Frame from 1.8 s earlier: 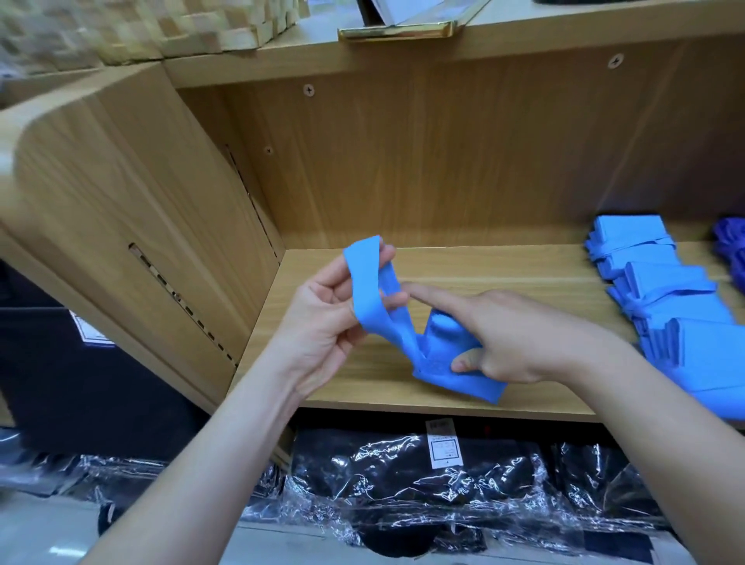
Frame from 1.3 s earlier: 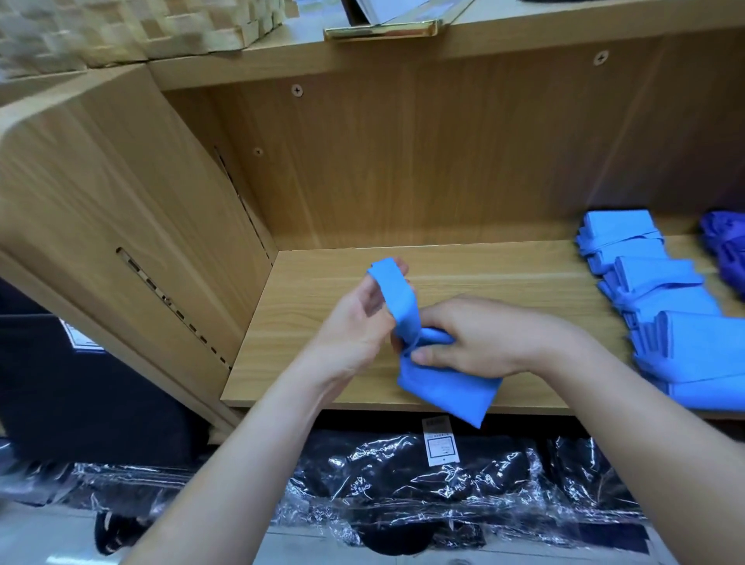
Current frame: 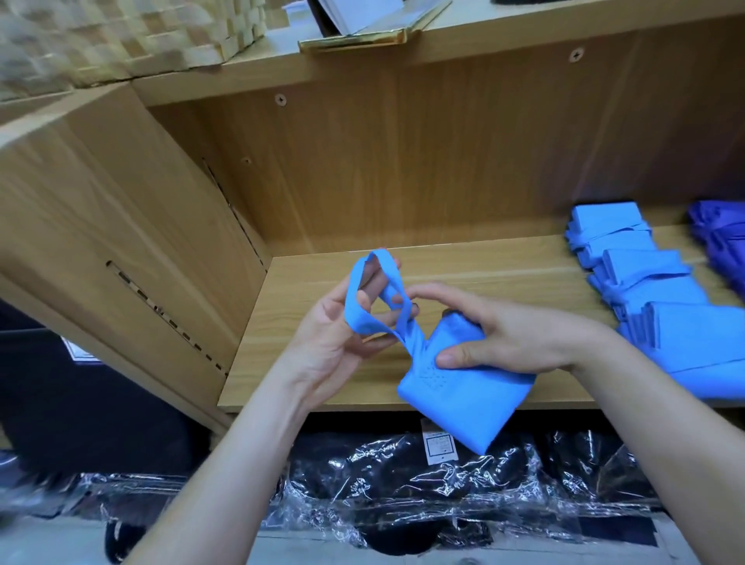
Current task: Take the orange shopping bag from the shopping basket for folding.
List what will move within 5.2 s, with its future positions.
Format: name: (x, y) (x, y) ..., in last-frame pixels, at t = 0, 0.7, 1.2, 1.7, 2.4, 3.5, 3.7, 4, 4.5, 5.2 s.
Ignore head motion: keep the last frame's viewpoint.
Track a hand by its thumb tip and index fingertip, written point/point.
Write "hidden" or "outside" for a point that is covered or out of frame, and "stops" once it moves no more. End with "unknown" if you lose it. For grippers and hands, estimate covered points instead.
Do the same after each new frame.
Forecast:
light blue fabric shopping bag: (463, 387) (483, 411) (528, 409) (491, 383) (431, 357) (445, 297) (455, 283) (439, 286) (442, 295) (434, 300)
left hand: (385, 299)/(398, 256) (391, 357)/(449, 321) (452, 394)/(401, 408) (398, 301)/(398, 306) (418, 342)/(404, 298) (412, 322)/(403, 306) (437, 319)/(434, 306) (429, 305)/(432, 300) (419, 310)/(432, 299) (449, 327)/(429, 299)
right hand: (432, 359)/(403, 296) (431, 381)/(424, 381) (466, 383)/(443, 383) (455, 321)/(423, 328) (412, 343)/(416, 315) (428, 301)/(456, 278) (442, 288)/(472, 269) (436, 298)/(445, 263) (442, 301)/(454, 281) (451, 272)/(459, 270)

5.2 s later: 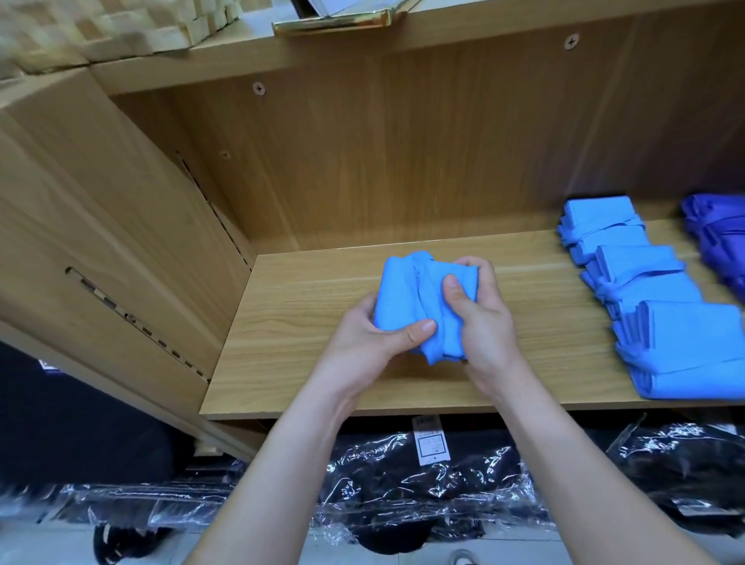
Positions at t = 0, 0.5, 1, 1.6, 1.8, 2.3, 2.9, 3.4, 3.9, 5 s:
light blue fabric shopping bag: (424, 303) (424, 316) (458, 313) (504, 259) (501, 248) (518, 239) stops
left hand: (439, 331)/(418, 301) (431, 314)/(405, 280) (429, 330)/(413, 284) (485, 263)/(469, 247) (486, 258)/(472, 244) (501, 245)/(484, 239) (520, 256)/(526, 261) outside outside outside
right hand: (441, 273)/(449, 270) (431, 283)/(431, 282) (485, 293)/(487, 270) (562, 293)/(556, 264) (632, 263)/(631, 237) (625, 255)/(624, 232) outside/(741, 281) outside unknown

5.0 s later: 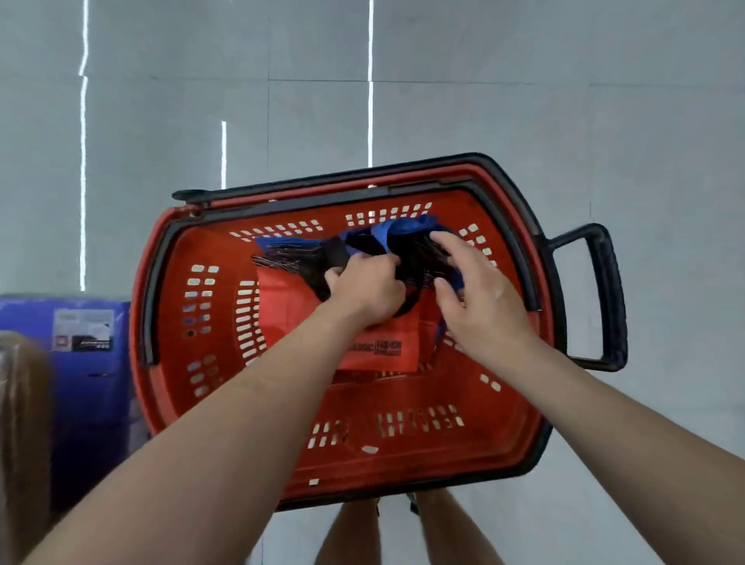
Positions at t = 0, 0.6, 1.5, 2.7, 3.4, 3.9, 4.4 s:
light blue fabric shopping bag: (390, 233) (369, 236) hidden hidden hidden hidden hidden
left hand: (394, 280)/(401, 262) (236, 135)/(265, 81) unknown
right hand: (438, 278)/(434, 230) (401, 328)/(405, 243) unknown

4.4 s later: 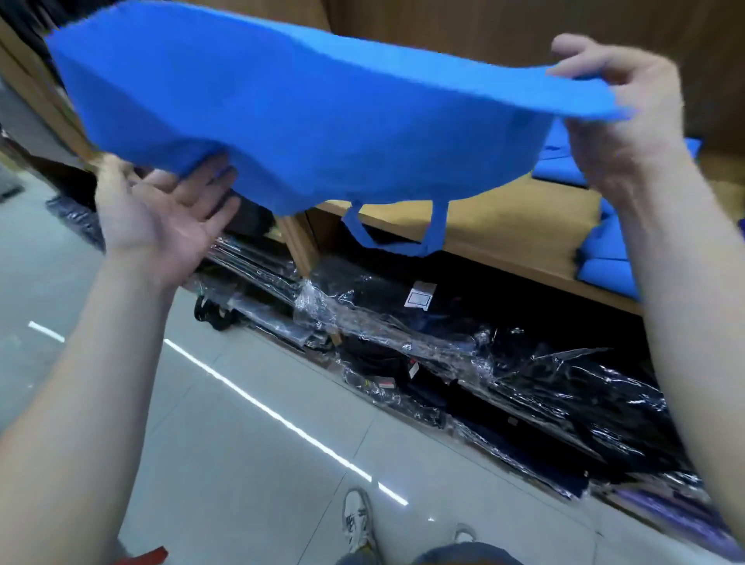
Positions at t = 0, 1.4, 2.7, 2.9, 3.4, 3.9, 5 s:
light blue fabric shopping bag: (320, 117) (403, 199) (386, 177) (385, 151) (399, 175) (391, 171) (391, 181)
left hand: (152, 149)/(198, 148) (317, 150)/(344, 121) (290, 229)/(334, 190) (316, 179)/(314, 187) (323, 194)/(334, 184) (305, 186)/(329, 182) (316, 164)/(310, 150)
right hand: (542, 106)/(548, 82) (499, 193)/(520, 158) (435, 204)/(434, 197) (446, 154)/(436, 194) (466, 227)/(481, 217) (438, 240)/(476, 235) (497, 204)/(506, 221)

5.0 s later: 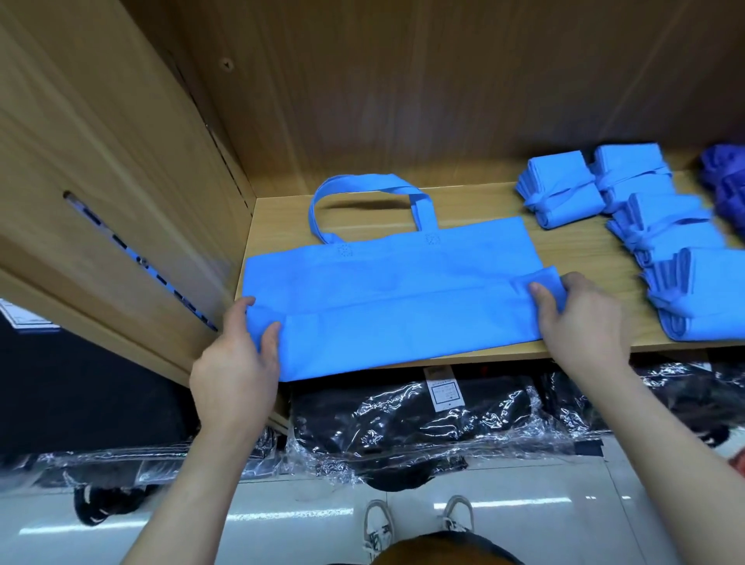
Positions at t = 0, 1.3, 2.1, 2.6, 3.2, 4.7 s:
light blue fabric shopping bag: (398, 301) (413, 303) (421, 305) (404, 326) (410, 320) (399, 271)
left hand: (272, 319)/(245, 299) (266, 317)/(253, 285) (314, 334)/(310, 314) (290, 355)/(305, 334) (383, 321)/(372, 304) (380, 305)/(359, 264)
right hand: (538, 282)/(561, 299) (533, 277)/(541, 273) (521, 265)/(556, 257) (498, 259)/(521, 251) (412, 187)/(434, 154) (417, 294)/(441, 300)

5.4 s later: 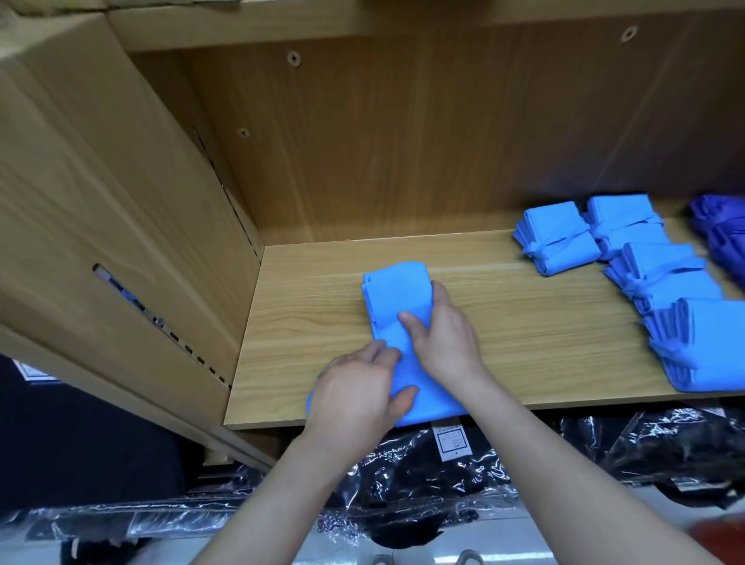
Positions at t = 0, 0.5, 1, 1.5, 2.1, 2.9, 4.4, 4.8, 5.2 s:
light blue fabric shopping bag: (402, 338) (413, 364) (420, 379) (420, 374) (418, 339) (413, 354) (471, 356) (477, 354) (460, 363)
left hand: (414, 381)/(399, 345) (397, 337)/(389, 318) (400, 361)/(388, 328) (381, 472)/(393, 389) (400, 337)/(389, 330) (412, 341)/(394, 321) (301, 328)/(304, 318) (308, 399)/(314, 383) (360, 384)/(370, 400)
right hand: (402, 310)/(424, 287) (406, 313)/(424, 288) (407, 315)/(430, 294) (416, 321)/(428, 297) (450, 269)/(418, 301) (408, 317)/(404, 327) (455, 354)/(459, 316) (462, 355)/(460, 323) (442, 358)/(444, 332)

